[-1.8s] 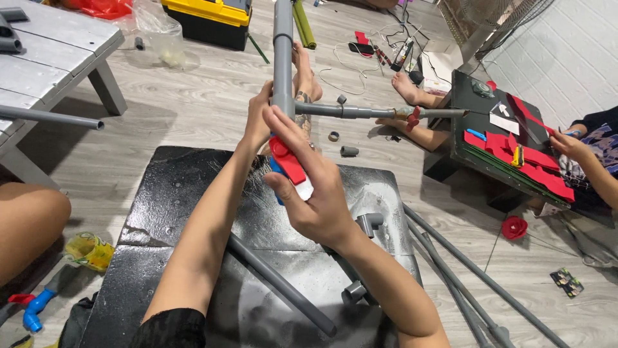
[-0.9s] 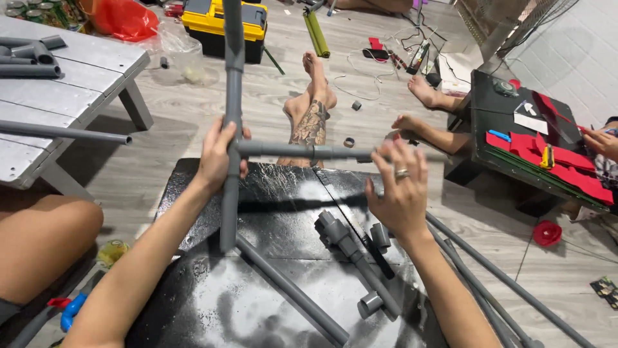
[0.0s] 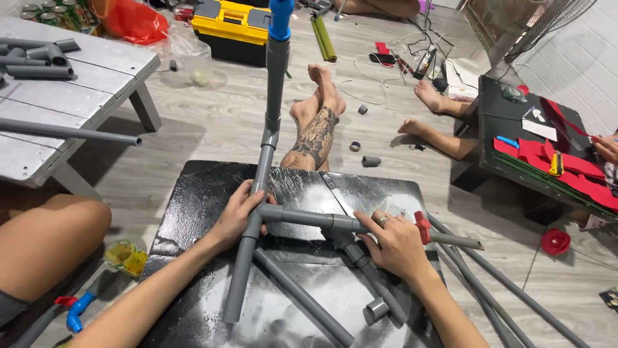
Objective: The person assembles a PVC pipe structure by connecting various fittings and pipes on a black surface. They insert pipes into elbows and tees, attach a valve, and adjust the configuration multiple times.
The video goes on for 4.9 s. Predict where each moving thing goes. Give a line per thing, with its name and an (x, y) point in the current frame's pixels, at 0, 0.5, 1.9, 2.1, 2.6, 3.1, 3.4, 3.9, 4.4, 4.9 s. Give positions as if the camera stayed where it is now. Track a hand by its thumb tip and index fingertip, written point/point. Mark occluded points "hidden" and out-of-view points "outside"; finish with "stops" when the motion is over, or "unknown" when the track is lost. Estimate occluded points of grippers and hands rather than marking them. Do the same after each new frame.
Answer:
gray PVC pipe assembly with blue tap: (276, 77) (276, 78) (255, 99) (244, 89) (229, 86) (225, 85) (220, 87) (153, 81) (229, 83) (268, 101)
olive pipe with red-handled valve: (439, 237) (436, 233) (454, 234) (453, 229) (437, 211) (445, 220) (457, 217) (373, 234) (371, 237) (368, 240)
gray PVC tee with narrow stub: (343, 223) (347, 223) (346, 239) (346, 234) (337, 219) (337, 224) (334, 215) (318, 187) (338, 225) (358, 261)
short gray PVC pipe: (305, 218) (310, 219) (302, 238) (299, 232) (289, 219) (287, 224) (281, 216) (268, 200) (290, 225) (312, 258)
medium gray PVC pipe: (239, 280) (247, 285) (230, 306) (229, 305) (226, 295) (223, 297) (213, 292) (225, 286) (223, 302) (242, 322)
gray PVC tee with short pipe: (258, 208) (259, 211) (248, 231) (244, 226) (237, 216) (236, 219) (233, 214) (218, 206) (235, 221) (256, 249)
left hand: (261, 191)/(265, 187) (263, 196)/(266, 190) (264, 213)/(257, 190) (261, 206)/(256, 181) (248, 199)/(248, 180) (246, 198)/(250, 176) (242, 194)/(251, 175) (222, 185)/(220, 158) (246, 196)/(245, 174) (269, 234)/(265, 189)
right hand: (359, 231)/(356, 212) (361, 230)/(358, 213) (355, 243)/(361, 226) (359, 237)/(362, 216) (368, 225)/(381, 204) (391, 209)/(407, 216) (405, 226)/(432, 185) (362, 252)/(374, 199) (357, 238)/(365, 209) (359, 265)/(366, 254)

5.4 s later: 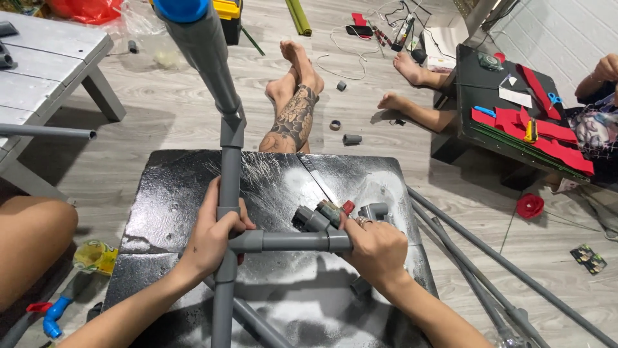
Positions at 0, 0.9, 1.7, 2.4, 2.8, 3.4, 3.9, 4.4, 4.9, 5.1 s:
gray PVC pipe assembly with blue tap: (212, 68) (240, 75) (171, 55) (239, 62) (207, 37) (287, 102) (285, 95) (293, 98) (292, 90) (301, 96)
gray PVC tee with narrow stub: (340, 241) (332, 244) (360, 211) (369, 222) stops
short gray PVC pipe: (293, 241) (287, 241) (260, 194) (274, 202) (291, 204) (311, 264) (308, 264) (308, 264) (304, 258) (305, 264)
medium gray PVC pipe: (223, 314) (205, 311) (218, 282) (244, 286) (242, 296) (236, 316) (236, 311) (235, 314) (227, 317) (230, 318)
gray PVC tee with short pipe: (229, 237) (226, 233) (204, 202) (225, 205) (231, 212) (254, 253) (254, 253) (251, 253) stops
left hand: (237, 222)/(238, 172) (240, 217)/(247, 193) (198, 178)/(207, 169) (222, 181)/(221, 164) (222, 187)/(236, 161) (271, 235)/(278, 195) (265, 229)/(280, 199) (262, 231)/(277, 198) (259, 227)/(272, 195) (258, 230)/(273, 195)
right hand: (342, 219)/(354, 233) (343, 252)/(347, 246) (357, 223)/(367, 203) (374, 203)/(382, 195) (335, 216)/(339, 192) (312, 280)/(309, 265) (303, 278)/(314, 266) (304, 273)/(320, 265) (307, 264)/(319, 254) (305, 268)/(319, 259)

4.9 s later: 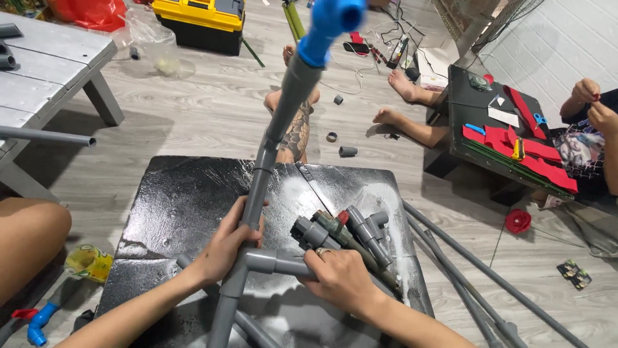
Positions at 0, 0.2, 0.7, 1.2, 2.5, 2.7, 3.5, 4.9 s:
gray PVC pipe assembly with blue tap: (291, 102) (300, 107) (288, 107) (294, 104) (313, 109) (297, 96) (242, 89) (245, 93)
short gray PVC pipe: (299, 266) (300, 271) (301, 267) (302, 263) (295, 258) (291, 248) (274, 225) (268, 233)
long gray PVC pipe: (246, 324) (246, 324) (246, 324) (246, 324) (246, 324) (256, 322) (464, 231) hidden
gray PVC pipe with bulky coupling: (317, 237) (317, 237) (317, 237) (317, 237) (317, 237) (317, 237) (317, 237) (330, 263)
medium gray PVC pipe: (222, 324) (226, 325) (230, 326) (232, 324) (231, 316) (224, 317) (214, 294) (197, 310)
gray PVC tee with short pipe: (242, 256) (244, 261) (250, 256) (250, 253) (247, 246) (236, 244) (220, 221) (212, 228)
left hand: (256, 234)/(270, 202) (255, 237)/(270, 203) (257, 236)/(271, 208) (260, 236)/(271, 208) (261, 224)/(262, 203) (245, 220)/(252, 194) (227, 204)/(233, 179) (223, 206)/(234, 181)

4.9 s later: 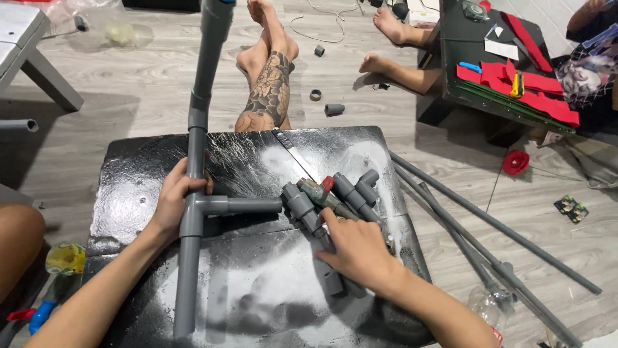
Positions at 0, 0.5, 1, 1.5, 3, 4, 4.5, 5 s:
gray PVC pipe assembly with blue tap: (209, 53) (196, 52) (202, 55) (202, 54) (167, 37) (141, 71) (217, 96) (227, 81)
short gray PVC pipe: (254, 206) (254, 201) (255, 203) (257, 197) (272, 202) (270, 232) (270, 265) (267, 258)
gray PVC pipe with bulky coupling: (319, 230) (312, 207) (327, 194) (345, 195) (410, 243) stops
medium gray PVC pipe: (186, 287) (191, 285) (195, 286) (203, 279) (206, 288) (219, 299) (208, 303) (182, 302)
gray PVC tee with short pipe: (193, 205) (192, 203) (196, 206) (199, 201) (208, 209) (239, 231) (245, 244) (237, 237)
left hand: (201, 182)/(211, 155) (198, 181)/(206, 152) (200, 183)/(208, 152) (204, 178)/(208, 148) (214, 183)/(223, 147) (251, 191)/(256, 179) (267, 206)/(271, 209) (263, 204)/(269, 202)
right hand: (321, 253)/(328, 213) (320, 228)/(321, 202) (337, 217)/(329, 208) (359, 202)/(338, 206) (482, 198)/(484, 186) (255, 243)/(266, 247) (251, 300)/(280, 280) (241, 273)/(266, 272)

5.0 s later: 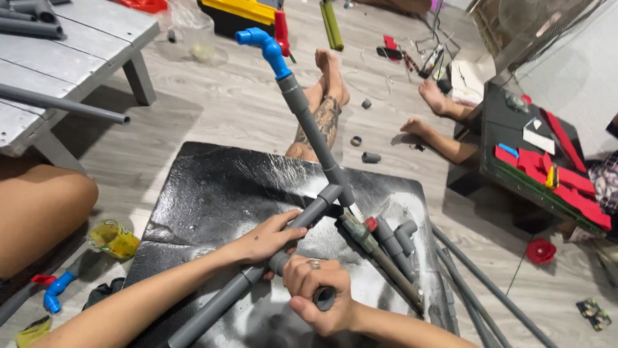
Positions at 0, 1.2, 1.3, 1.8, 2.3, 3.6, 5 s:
gray PVC pipe assembly with blue tap: (304, 118) (270, 108) (260, 105) (228, 81) (285, 57) (332, 11) (399, 102)
short gray PVC pipe: (316, 290) (362, 282) (362, 265) hidden hidden hidden (299, 321)
medium gray PVC pipe: (208, 313) (227, 305) (226, 303) (249, 300) (373, 273) (382, 249) (421, 276)
gray PVC tee with short pipe: (270, 259) (259, 247) (257, 241) (260, 223) (329, 194) (324, 166) (367, 233)
left hand: (302, 233)/(307, 232) (284, 215)/(296, 210) (271, 206)/(285, 201) (262, 192)/(266, 181) (330, 165)/(314, 146) (305, 88)/(309, 114) (346, 162)/(309, 110)
right hand: (290, 299)/(312, 303) (332, 293)/(346, 277) (354, 271)/(359, 235) (310, 285)/(311, 256) (337, 272)/(329, 249) (355, 257)/(368, 242) (370, 243)/(354, 252)

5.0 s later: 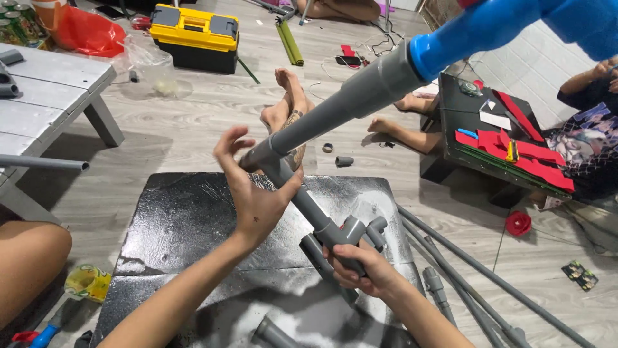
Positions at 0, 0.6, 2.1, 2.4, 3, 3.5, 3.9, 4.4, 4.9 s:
gray PVC pipe assembly with blue tap: (338, 108) (309, 119) (228, 54) (260, 74) (311, 103) (336, 114) (305, 103) (335, 107) (281, 81)
gray PVC tee with short pipe: (335, 237) (334, 241) (322, 261) (338, 239) (341, 240) (329, 247) (329, 251) (326, 265) (332, 259)
left hand: (298, 172)/(250, 129) (275, 166)/(260, 174) (235, 129)/(229, 133) (250, 141)/(241, 142) (299, 183)/(305, 133) (311, 220)/(336, 200) (308, 223)/(333, 203) (312, 244)/(337, 230) (296, 191)/(259, 114)
right hand: (339, 246)/(327, 257) (329, 257)/(339, 240) (318, 267)/(334, 274) (332, 248)/(327, 232) (334, 246)/(330, 224) (320, 261)/(321, 233) (319, 253)/(326, 225) (328, 278)/(314, 271) (325, 265)/(310, 258)

